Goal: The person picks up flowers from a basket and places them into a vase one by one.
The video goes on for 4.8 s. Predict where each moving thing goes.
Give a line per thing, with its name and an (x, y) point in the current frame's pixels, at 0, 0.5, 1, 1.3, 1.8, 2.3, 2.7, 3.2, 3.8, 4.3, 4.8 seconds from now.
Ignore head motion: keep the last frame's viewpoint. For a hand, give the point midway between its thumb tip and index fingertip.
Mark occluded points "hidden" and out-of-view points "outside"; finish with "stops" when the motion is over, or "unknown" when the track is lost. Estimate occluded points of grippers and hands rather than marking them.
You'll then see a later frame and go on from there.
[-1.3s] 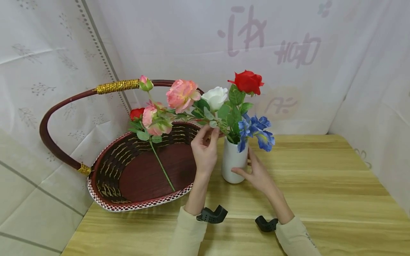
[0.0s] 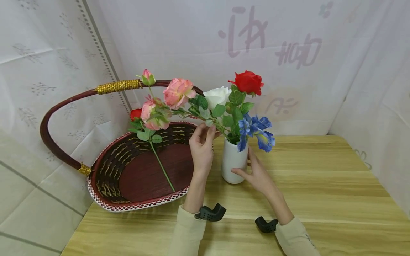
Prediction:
pink peony sprig with two blooms and a bud: (177, 102) (169, 110) (169, 111) (170, 107) (170, 108) (169, 120) stops
left hand: (210, 126) (207, 126) (205, 128) (207, 126) (207, 128) (208, 133) (206, 135) (200, 140) (186, 143) (169, 144) (151, 150)

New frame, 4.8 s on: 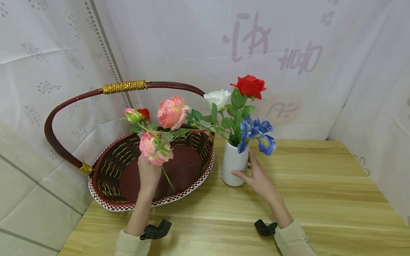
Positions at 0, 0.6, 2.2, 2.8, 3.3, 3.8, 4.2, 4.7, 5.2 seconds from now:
red rose with leafy stem: (143, 114) (143, 114) (143, 114) (143, 114) (142, 116) (139, 114) (135, 107) (132, 105) (127, 98)
left hand: (152, 150) (142, 139) (138, 142) (148, 148) (150, 150) (150, 148) (147, 142) (143, 134) (139, 130)

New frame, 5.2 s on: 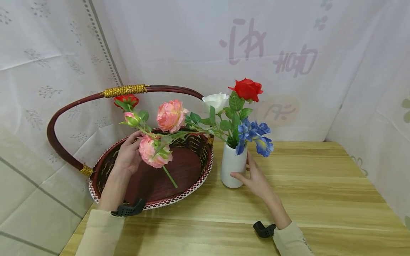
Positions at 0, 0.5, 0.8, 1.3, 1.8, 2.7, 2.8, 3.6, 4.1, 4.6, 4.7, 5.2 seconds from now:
red rose with leafy stem: (127, 102) (122, 100) (120, 100) (115, 103) (101, 110) (46, 123) (40, 120) (37, 134) outside (14, 64) (18, 64) (18, 79)
left hand: (139, 132) (141, 134) (141, 137) (144, 144) (146, 147) (137, 154) (134, 154) (105, 160) (127, 155) (149, 148) (152, 147) (152, 141)

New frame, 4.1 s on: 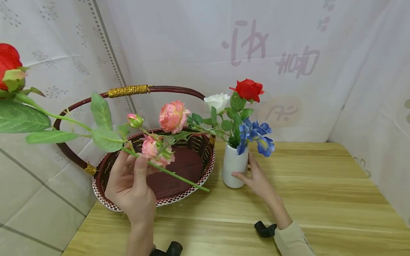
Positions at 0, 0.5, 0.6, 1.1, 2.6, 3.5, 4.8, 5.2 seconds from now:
red rose with leafy stem: (9, 71) (25, 65) (29, 65) (28, 79) (51, 93) (116, 80) (186, 69) (197, 68)
left hand: (130, 153) (151, 147) (154, 146) (154, 140) (177, 131) (199, 129) (219, 131) (221, 132)

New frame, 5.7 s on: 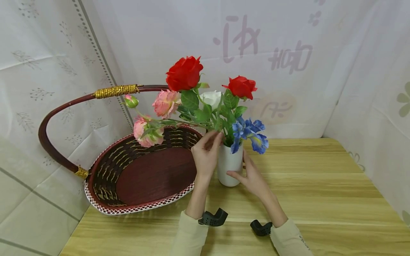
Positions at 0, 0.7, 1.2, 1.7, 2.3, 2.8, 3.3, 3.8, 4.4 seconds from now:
red rose with leafy stem: (184, 75) (184, 75) (191, 80) (190, 86) (196, 93) stops

